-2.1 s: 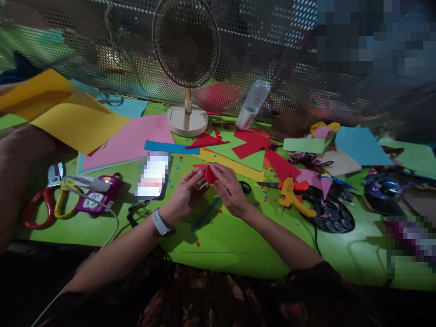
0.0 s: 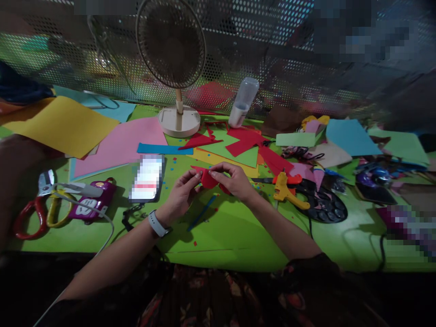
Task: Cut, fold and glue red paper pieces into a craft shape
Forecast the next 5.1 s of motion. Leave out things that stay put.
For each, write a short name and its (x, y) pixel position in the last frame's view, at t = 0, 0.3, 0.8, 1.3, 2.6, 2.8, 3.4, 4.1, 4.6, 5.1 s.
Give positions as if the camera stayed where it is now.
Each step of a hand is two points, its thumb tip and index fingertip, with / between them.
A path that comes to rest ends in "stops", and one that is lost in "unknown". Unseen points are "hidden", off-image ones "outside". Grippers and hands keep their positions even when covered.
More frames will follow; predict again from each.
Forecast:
red paper cutout: (208, 178) (208, 178) (209, 176) (205, 173) (214, 177) (214, 176) (218, 176) (206, 167) (203, 166) (200, 167)
yellow hot glue gun: (285, 191) (285, 191) (285, 191) (285, 191) (285, 191) (285, 191) (285, 191) (283, 189) (260, 170) (226, 181)
left hand: (201, 175)/(199, 173) (201, 176)/(198, 173) (199, 174)/(196, 173) (198, 173)/(194, 171) (201, 177)/(197, 174) (199, 175)/(196, 173) (205, 180)/(201, 176) (193, 174)/(188, 171) (191, 173)/(188, 171) (190, 172)/(185, 170)
right hand: (210, 173)/(210, 173) (211, 173)/(210, 173) (218, 167)/(213, 163) (203, 186)/(202, 163) (226, 160)/(216, 162) (234, 163)/(231, 163) (231, 172)/(230, 171) (291, 198)/(291, 185) (250, 184)/(248, 179) (215, 191)/(215, 190)

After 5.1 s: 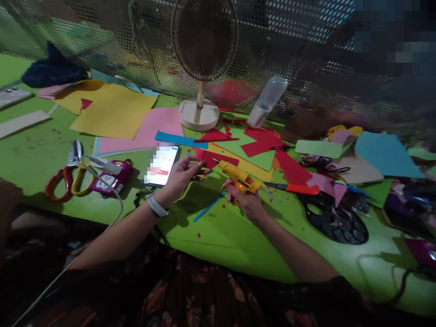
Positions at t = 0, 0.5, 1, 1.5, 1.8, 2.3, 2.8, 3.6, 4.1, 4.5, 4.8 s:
red paper cutout: (214, 160) (215, 161) (216, 162) (216, 161) (216, 161) (214, 161) (211, 158) (201, 142) (201, 144) (200, 147) (202, 148)
yellow hot glue gun: (239, 177) (239, 179) (237, 180) (237, 180) (238, 180) (238, 180) (268, 190) (311, 205) (305, 207) stops
left hand: (203, 162)/(199, 161) (204, 165)/(200, 163) (205, 165)/(202, 164) (206, 166)/(202, 165) (206, 166)/(202, 165) (206, 166)/(202, 165) (203, 163)/(198, 161) (187, 148)/(181, 148) (189, 152)/(184, 151) stops
right hand: (226, 185)/(226, 185) (226, 186)/(229, 188) (223, 187)/(228, 191) (223, 186)/(230, 194) (223, 186)/(229, 191) (223, 186)/(226, 188) unknown

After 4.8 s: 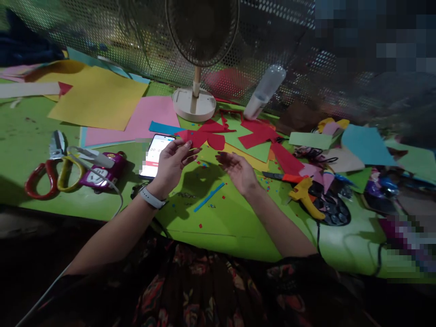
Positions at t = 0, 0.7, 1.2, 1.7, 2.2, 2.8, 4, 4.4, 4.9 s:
red paper cutout: (202, 139) (209, 152) (203, 142) (203, 142) (204, 145) (208, 153) (207, 152) (209, 152) (211, 152)
left hand: (191, 144)/(185, 143) (203, 155)/(198, 155) (196, 148)/(189, 148) (196, 147)/(189, 148) (196, 149)/(191, 149) (206, 158)/(201, 157) stops
right hand: (232, 153)/(221, 154) (233, 148)/(220, 145) (226, 164)/(224, 163) (219, 166)/(215, 167) (219, 164)/(219, 165) (214, 153)/(216, 154) (214, 152)/(215, 152) (219, 156)/(215, 146) (212, 167)/(208, 153)

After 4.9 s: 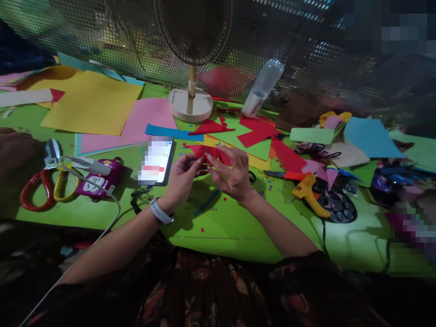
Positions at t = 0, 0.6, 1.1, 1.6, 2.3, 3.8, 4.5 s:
red paper cutout: (209, 154) (215, 161) (213, 160) (211, 160) (212, 162) stops
right hand: (212, 169)/(206, 155) (219, 156)/(216, 155) (217, 157)/(214, 158) (215, 159)/(212, 159) (213, 159)/(213, 159) (211, 160)/(211, 160) (211, 162)/(206, 160)

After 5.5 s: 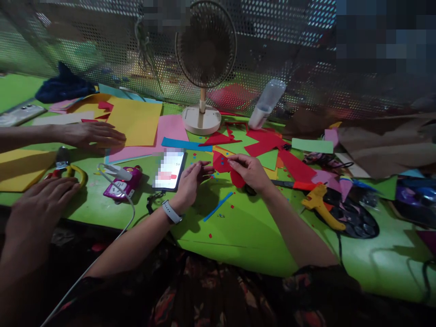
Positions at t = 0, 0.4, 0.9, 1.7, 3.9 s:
red paper cutout: (228, 166) (228, 170) (227, 172) (215, 157) (220, 162)
tiny blue paper dot: (223, 161) (223, 166) (216, 161) (205, 155) hidden
left hand: (202, 162)/(208, 164) (199, 159)/(209, 170) (217, 172)/(218, 171) (204, 161)/(199, 159) (210, 165)/(206, 164)
right hand: (228, 162)/(225, 160) (228, 164)/(225, 163) (222, 162)/(225, 170) (274, 196)/(269, 194) (327, 185)/(317, 176)

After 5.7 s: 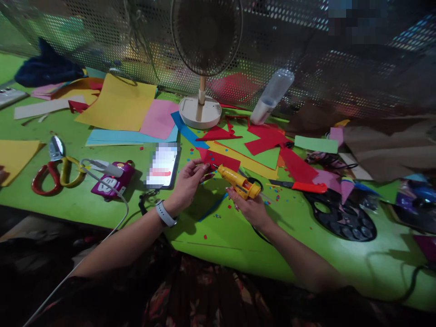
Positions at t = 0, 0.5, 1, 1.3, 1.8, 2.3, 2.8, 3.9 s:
red paper cutout: (218, 161) (218, 161) (219, 161) (219, 161) (218, 160) (208, 152) (206, 149) (203, 150)
yellow hot glue gun: (239, 182) (239, 182) (239, 182) (239, 182) (238, 183) (251, 183) (319, 208) (312, 216)
tiny blue paper dot: (213, 159) (212, 160) (213, 160) (213, 160) (212, 159) hidden hidden (195, 148)
left hand: (208, 166)/(207, 163) (208, 166)/(206, 164) (208, 166)/(207, 165) (208, 166)/(207, 164) (208, 167)/(207, 164) (201, 160)/(199, 157) (196, 156)/(191, 154) (194, 156)/(190, 155)

